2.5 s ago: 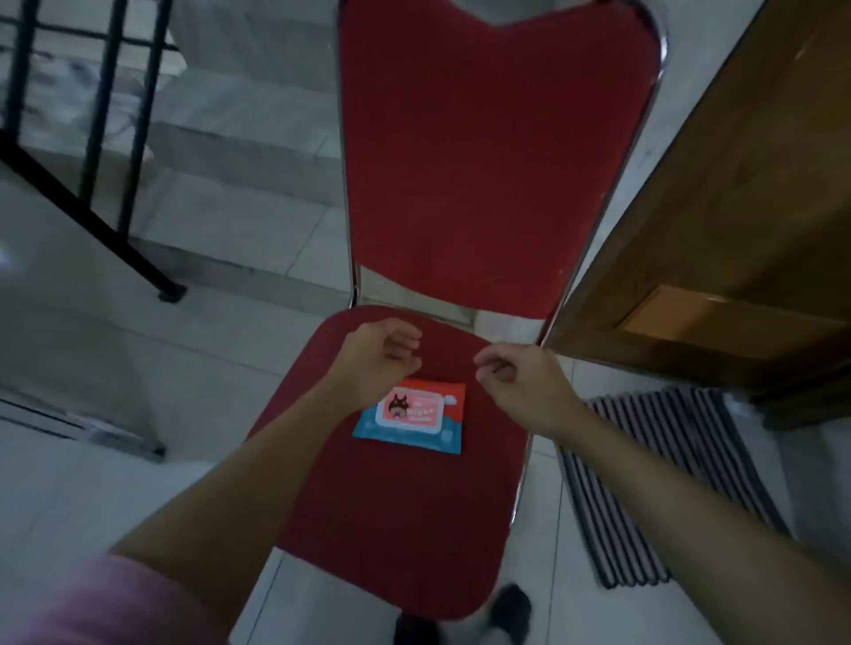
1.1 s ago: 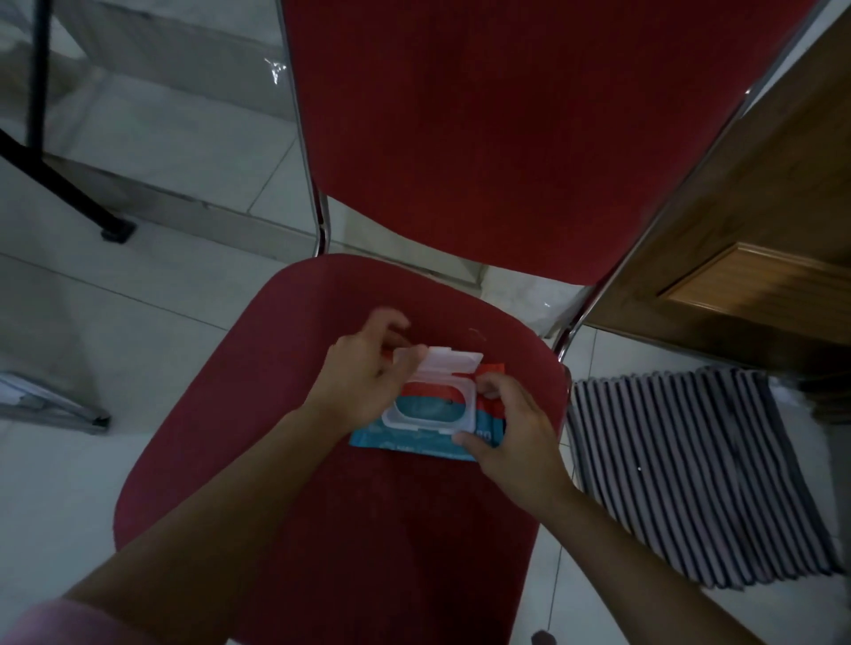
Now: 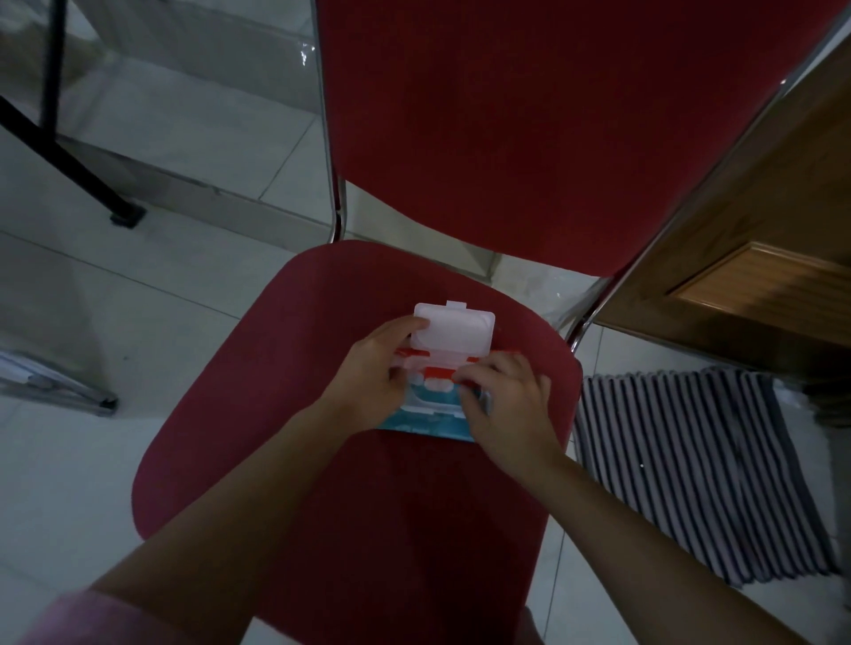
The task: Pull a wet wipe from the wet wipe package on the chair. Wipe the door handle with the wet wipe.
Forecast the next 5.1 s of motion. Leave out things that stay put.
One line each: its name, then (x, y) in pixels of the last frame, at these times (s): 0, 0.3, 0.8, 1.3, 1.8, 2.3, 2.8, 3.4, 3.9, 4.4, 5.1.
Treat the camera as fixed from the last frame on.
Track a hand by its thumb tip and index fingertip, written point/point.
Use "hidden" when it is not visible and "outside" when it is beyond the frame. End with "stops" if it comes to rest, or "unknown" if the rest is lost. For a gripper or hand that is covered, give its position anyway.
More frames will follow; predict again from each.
red and blue wet wipe package with flip lid: (439, 395) (427, 398) (438, 405) (445, 408) (447, 412) (454, 413) (454, 411) (458, 414) (457, 429) (465, 423) (786, 569)
white wet wipe: (437, 384) (438, 383) (440, 381) (454, 366) (476, 404) (466, 387) (526, 381) (525, 394) (531, 446) (524, 461) outside
left hand: (397, 368)/(424, 319) (398, 367)/(422, 319) (404, 370)/(426, 322) (400, 372)/(425, 323) (403, 376)/(427, 326) (413, 387)/(428, 329) (413, 376)/(427, 328) (461, 393)/(432, 313) (440, 404)/(435, 354) (446, 408)/(456, 372) outside
right hand: (461, 385)/(453, 373) (436, 387)/(429, 385) (448, 358)/(446, 372) (480, 343)/(463, 343) (492, 367)/(489, 367) (477, 374)/(470, 379) (547, 350)/(526, 355) (527, 369)/(533, 370) (534, 414)/(533, 418) (541, 433)/(547, 436) outside

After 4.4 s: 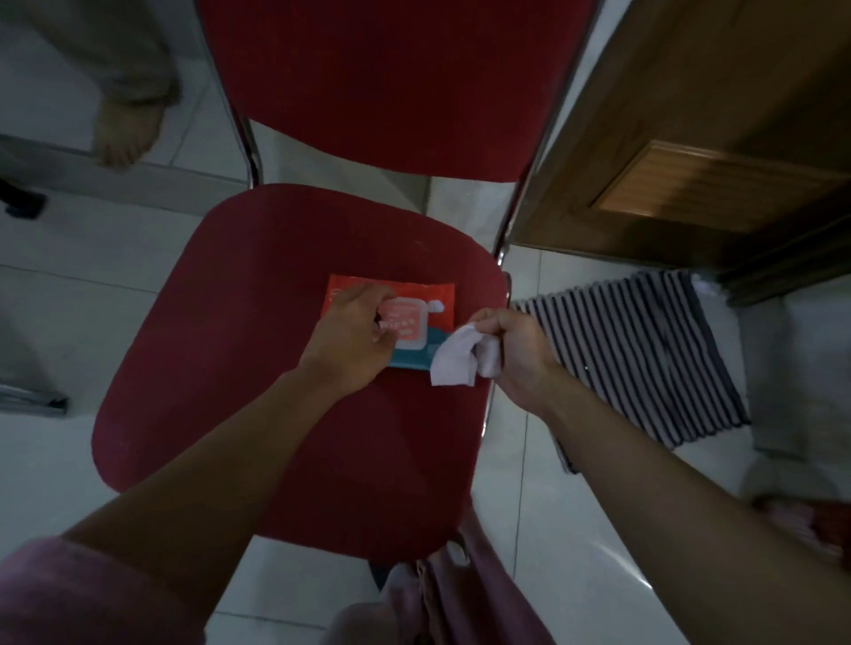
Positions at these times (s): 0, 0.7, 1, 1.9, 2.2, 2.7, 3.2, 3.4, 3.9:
red and blue wet wipe package with flip lid: (396, 323) (586, 314) hidden hidden hidden hidden hidden hidden hidden
white wet wipe: (461, 356) outside hidden hidden hidden hidden hidden hidden hidden
left hand: (388, 325)/(393, 292) outside unknown
right hand: (475, 332)/(477, 330) outside unknown

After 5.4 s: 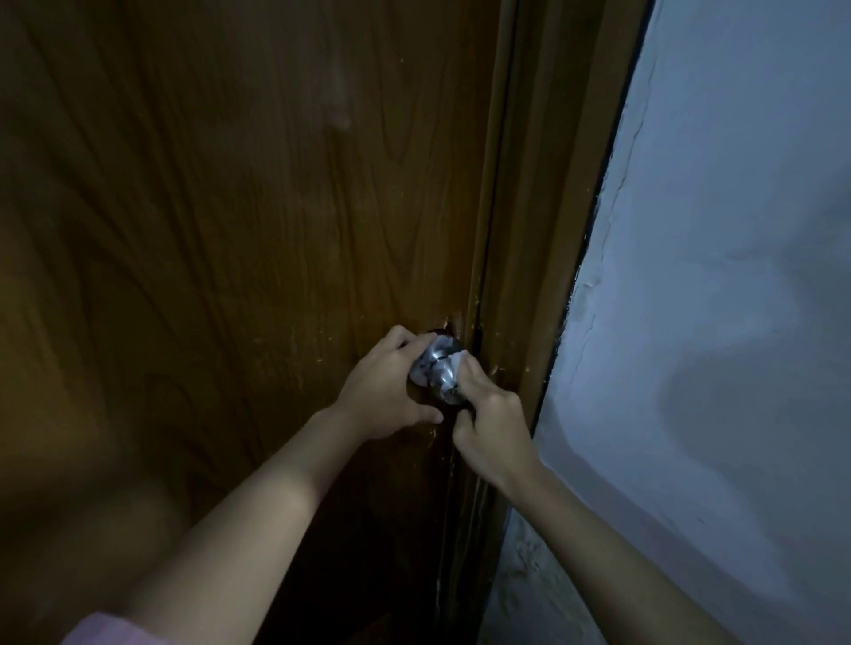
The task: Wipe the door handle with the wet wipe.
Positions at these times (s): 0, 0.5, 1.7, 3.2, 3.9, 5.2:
white wet wipe: (455, 366) (453, 363) (450, 383) (485, 418) (456, 368) (426, 429)
left hand: (446, 414)/(437, 327) (445, 415)/(436, 327) (432, 426)/(437, 328) (438, 394)/(441, 368) (451, 364)/(461, 344) (416, 426)/(435, 423)
right hand: (462, 405)/(449, 353) (464, 391)/(451, 345) (450, 436)/(438, 424) (493, 406)/(482, 392) (519, 413)/(503, 405) (511, 434)/(493, 429)

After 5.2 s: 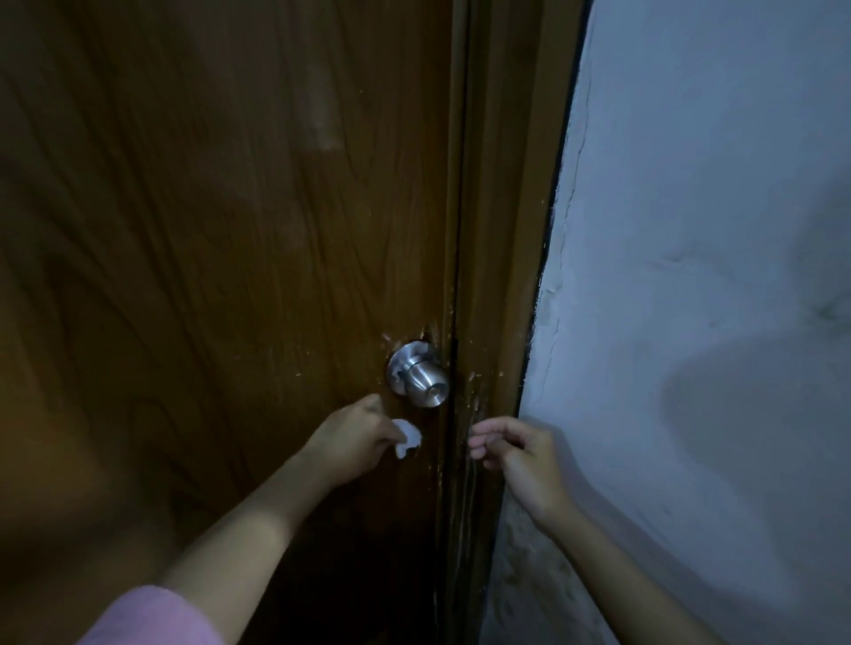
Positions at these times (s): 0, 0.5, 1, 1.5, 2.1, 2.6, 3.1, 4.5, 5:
white wet wipe: (407, 438) (411, 382) (434, 346) (413, 341) (423, 340) (432, 341) (432, 352) (439, 357) (400, 391)
left hand: (397, 435)/(416, 432) (412, 388)/(405, 363) (418, 384)/(417, 350) (437, 392)/(403, 334) (439, 390)/(407, 340) (424, 385)/(409, 349) (428, 386)/(410, 346) (437, 398)/(408, 340) (434, 398)/(408, 339)
right hand: (488, 438)/(470, 434) (445, 384)/(437, 365) (443, 357)/(438, 333) (420, 348)/(416, 344) (432, 347)/(430, 356) (416, 369)/(415, 350) (420, 374)/(422, 343) (463, 352)/(431, 351) (466, 376)/(425, 384)

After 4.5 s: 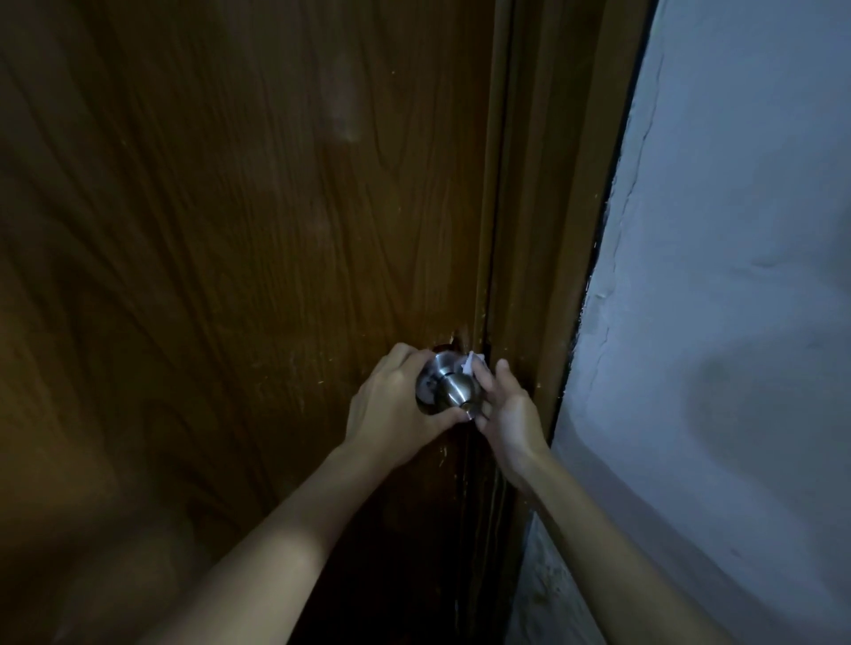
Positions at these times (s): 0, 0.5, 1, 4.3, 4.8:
white wet wipe: (471, 364) (428, 399) (424, 391) (457, 361) (427, 391)
left hand: (469, 410)/(438, 345) (466, 410)/(437, 344) (425, 459)/(433, 404) (411, 412)/(469, 355) (426, 478)/(422, 377)
right hand: (497, 359)/(461, 357) (499, 384)/(454, 392) (494, 378)/(438, 399) (445, 378)/(442, 387) (447, 379)/(443, 385)

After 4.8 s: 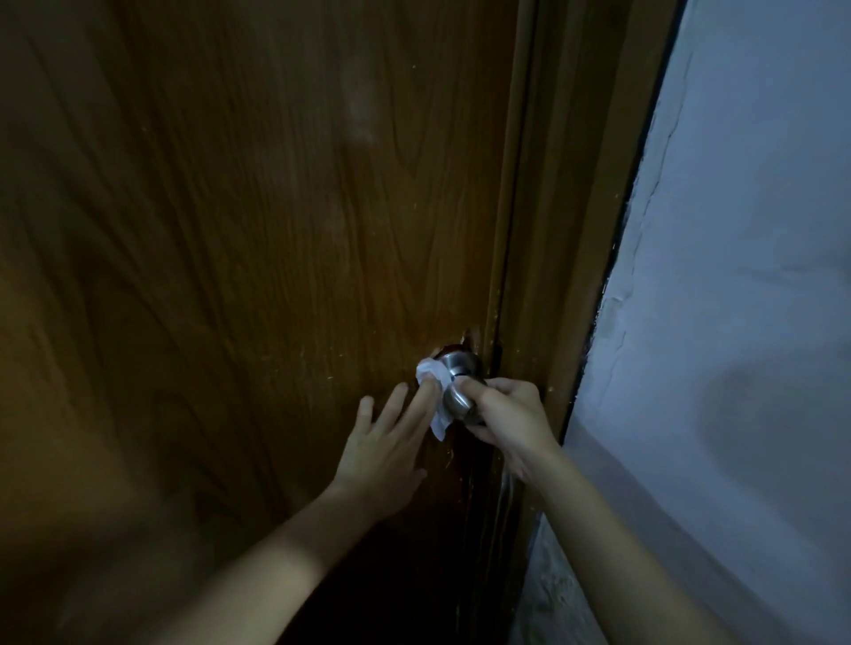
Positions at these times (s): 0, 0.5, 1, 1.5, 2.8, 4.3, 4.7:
white wet wipe: (436, 391) (465, 439) (460, 401) (455, 357) (476, 365) hidden (435, 437)
left hand: (432, 479)/(432, 377) (468, 494)/(456, 410) (456, 427)/(429, 385) (466, 422)/(425, 363) (447, 432)/(424, 384) (402, 434)/(390, 389) (433, 437)/(419, 392)
right hand: (457, 380)/(453, 386) (499, 411)/(472, 416) (513, 376)/(478, 367) (484, 350)/(449, 358) (473, 387)/(466, 362) unknown

